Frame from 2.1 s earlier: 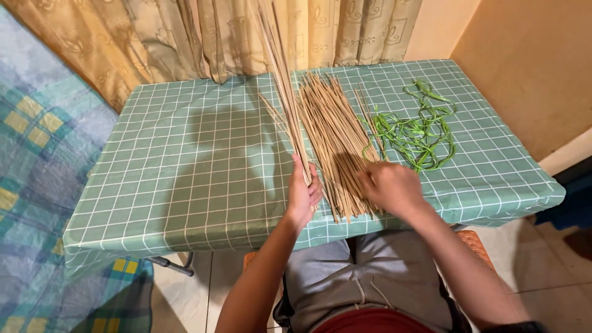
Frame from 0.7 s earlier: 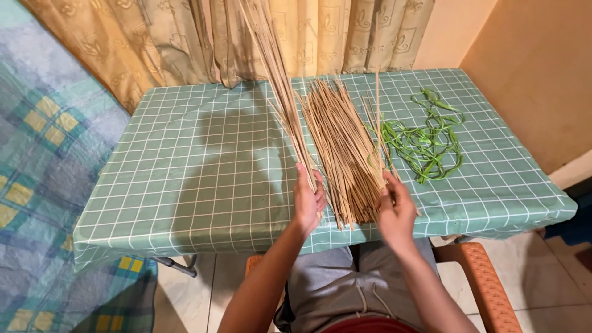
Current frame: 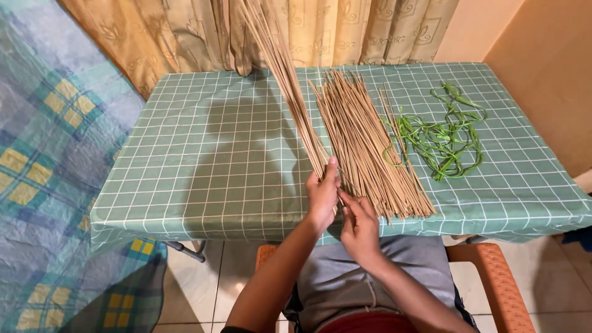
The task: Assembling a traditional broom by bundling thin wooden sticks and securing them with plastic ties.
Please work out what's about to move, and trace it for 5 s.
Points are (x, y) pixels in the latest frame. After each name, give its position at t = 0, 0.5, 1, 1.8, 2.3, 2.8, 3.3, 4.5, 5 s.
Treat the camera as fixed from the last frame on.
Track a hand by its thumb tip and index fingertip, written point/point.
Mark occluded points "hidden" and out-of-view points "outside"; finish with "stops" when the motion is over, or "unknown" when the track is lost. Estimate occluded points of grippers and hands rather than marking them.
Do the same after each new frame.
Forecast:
bundle of thin wooden sticks: (298, 109) (269, 113) (288, 117) (292, 111) (295, 109) (293, 108) (303, 105) (289, 129) (275, 123)
thin wooden stick: hidden hidden hidden hidden hidden (396, 122) (317, 133) hidden hidden
left hand: (333, 159)/(336, 176) (305, 145)/(313, 162) (333, 155)/(337, 178) (296, 150)/(320, 167) (299, 153)/(322, 172) (295, 154)/(320, 169) (314, 150)/(335, 170) (302, 160)/(327, 175) (297, 158)/(319, 173)
right hand: (347, 211)/(340, 195) (343, 210)/(341, 196) (338, 189)/(337, 174) (387, 179)/(396, 171) (393, 185)/(396, 184) (423, 175)/(421, 157) (326, 213)/(328, 198) (359, 180)/(360, 184) (395, 183)/(395, 173)

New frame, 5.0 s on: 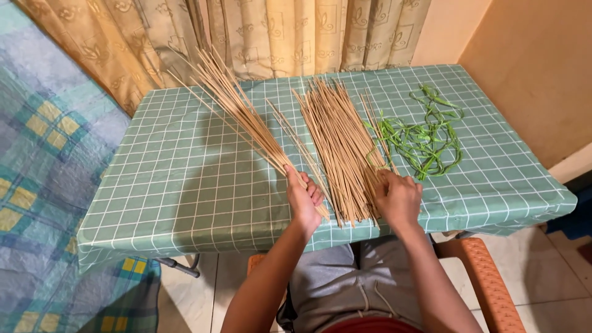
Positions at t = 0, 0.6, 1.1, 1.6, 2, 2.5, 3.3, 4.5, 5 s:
bundle of thin wooden sticks: (259, 135) (279, 119) (288, 111) (279, 117) (256, 127) (283, 121) (267, 121) (290, 116) (252, 141)
left hand: (282, 168)/(305, 181) (287, 167)/(315, 180) (301, 167)/(326, 183) (321, 167)/(323, 187) (294, 160)/(302, 181) (327, 165)/(328, 185) (307, 160)/(308, 184) (319, 163)/(319, 191) (309, 162)/(308, 189)
right hand: (381, 186)/(380, 176) (375, 199)/(368, 171) (328, 213)/(324, 195) (325, 211)/(325, 194) (346, 219)/(338, 215) (342, 198)/(339, 198) (376, 188)/(387, 184) (321, 214)/(322, 211) (369, 215)/(351, 208)

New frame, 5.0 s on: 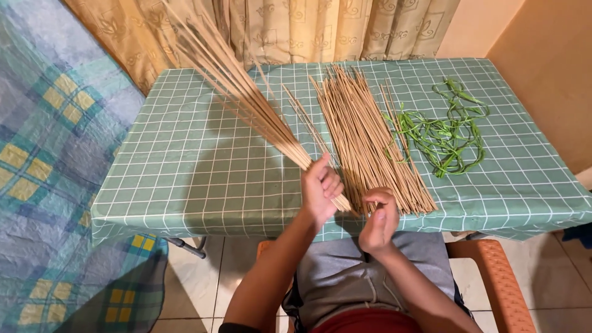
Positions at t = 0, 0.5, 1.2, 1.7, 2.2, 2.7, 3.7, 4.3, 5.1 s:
bundle of thin wooden sticks: (268, 125) (294, 116) (293, 109) (304, 105) (304, 102) (293, 123) (280, 120) (288, 125) (338, 110)
left hand: (325, 150)/(323, 178) (347, 162)/(337, 188) (331, 157)/(328, 181) (310, 155)/(333, 179) (332, 153)/(340, 166) (334, 153)/(335, 182) (347, 159)/(343, 187) (343, 159)/(344, 191) (363, 180)/(354, 197)
right hand: (384, 208)/(366, 200) (371, 181)/(370, 181) (378, 188)/(379, 169) (407, 177)/(403, 166) (344, 206)/(337, 205) (340, 208)/(335, 205) (363, 200)/(350, 192) (371, 213)/(353, 200) (346, 175)/(371, 139)

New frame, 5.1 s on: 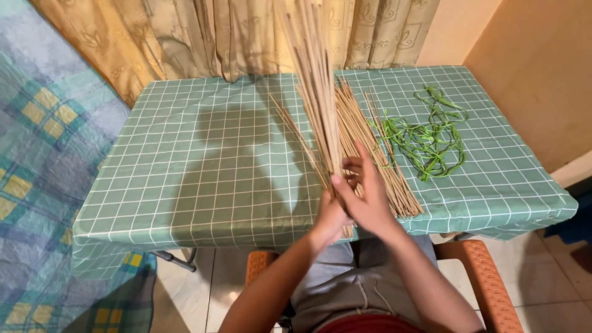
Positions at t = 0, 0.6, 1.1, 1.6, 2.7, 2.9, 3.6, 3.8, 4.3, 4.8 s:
bundle of thin wooden sticks: (324, 116) (343, 107) (358, 105) (346, 106) (303, 107) (303, 109) (305, 111) (305, 111) (310, 110) (302, 116)
left hand: (351, 184)/(343, 201) (366, 204)/(359, 214) (360, 191)/(359, 195) (345, 193)/(345, 189) (302, 156)/(325, 163) (301, 156)/(324, 164) (336, 172)/(325, 170) (333, 175)/(324, 171) (339, 180)/(330, 178) (337, 179)/(328, 175)
right hand: (334, 179)/(357, 143) (334, 134)/(329, 128) (344, 124)/(341, 119) (330, 123)/(330, 114) (360, 181)/(363, 164) (373, 174)/(373, 154) (327, 198)/(326, 186) stops

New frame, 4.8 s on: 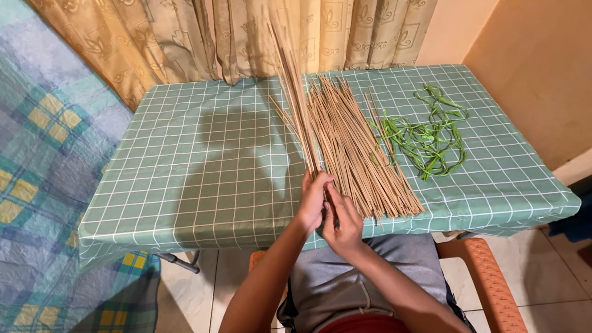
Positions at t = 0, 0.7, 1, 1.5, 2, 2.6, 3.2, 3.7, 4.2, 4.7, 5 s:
bundle of thin wooden sticks: (301, 118) (281, 116) (260, 122) (280, 121) (259, 118) (296, 112) (282, 117) (305, 127) (285, 123) (286, 121) (294, 120)
left hand: (336, 180)/(327, 177) (308, 158)/(318, 170) (269, 162)/(302, 172) (291, 169)/(319, 185) (275, 164)/(302, 177) (316, 159)/(327, 179) (308, 156)/(318, 184) (321, 162)/(341, 178) (312, 161)/(316, 176) (316, 164)/(316, 177) (317, 162)/(321, 178)
right hand: (328, 203)/(328, 187) (322, 206)/(324, 201) (355, 208)/(338, 205) (343, 186)/(342, 183) (391, 183)/(394, 185) (325, 206)/(329, 206) (353, 195)/(345, 209) (344, 193)/(338, 192) (375, 187)/(374, 186) (387, 176)/(388, 163) (364, 186)/(363, 173)

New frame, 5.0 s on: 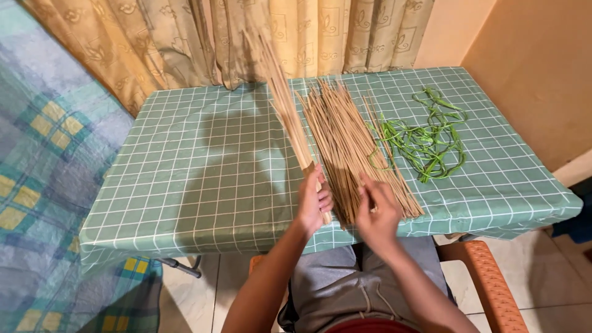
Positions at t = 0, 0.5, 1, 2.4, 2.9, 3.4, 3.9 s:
bundle of thin wooden sticks: (291, 125) (301, 117) (263, 127) (273, 122) (275, 126) (281, 135) (260, 126)
left hand: (315, 167)/(320, 182) (328, 166)/(334, 192) (295, 162)/(311, 179) (309, 164)/(314, 181) (303, 165)/(318, 184) (297, 179)/(327, 193) (281, 172)/(309, 185)
right hand: (362, 190)/(361, 177) (330, 208)/(328, 198) (351, 204)/(340, 197) (365, 189)/(367, 173) (327, 213)/(329, 213) (341, 218)/(329, 206) (383, 190)/(390, 186)

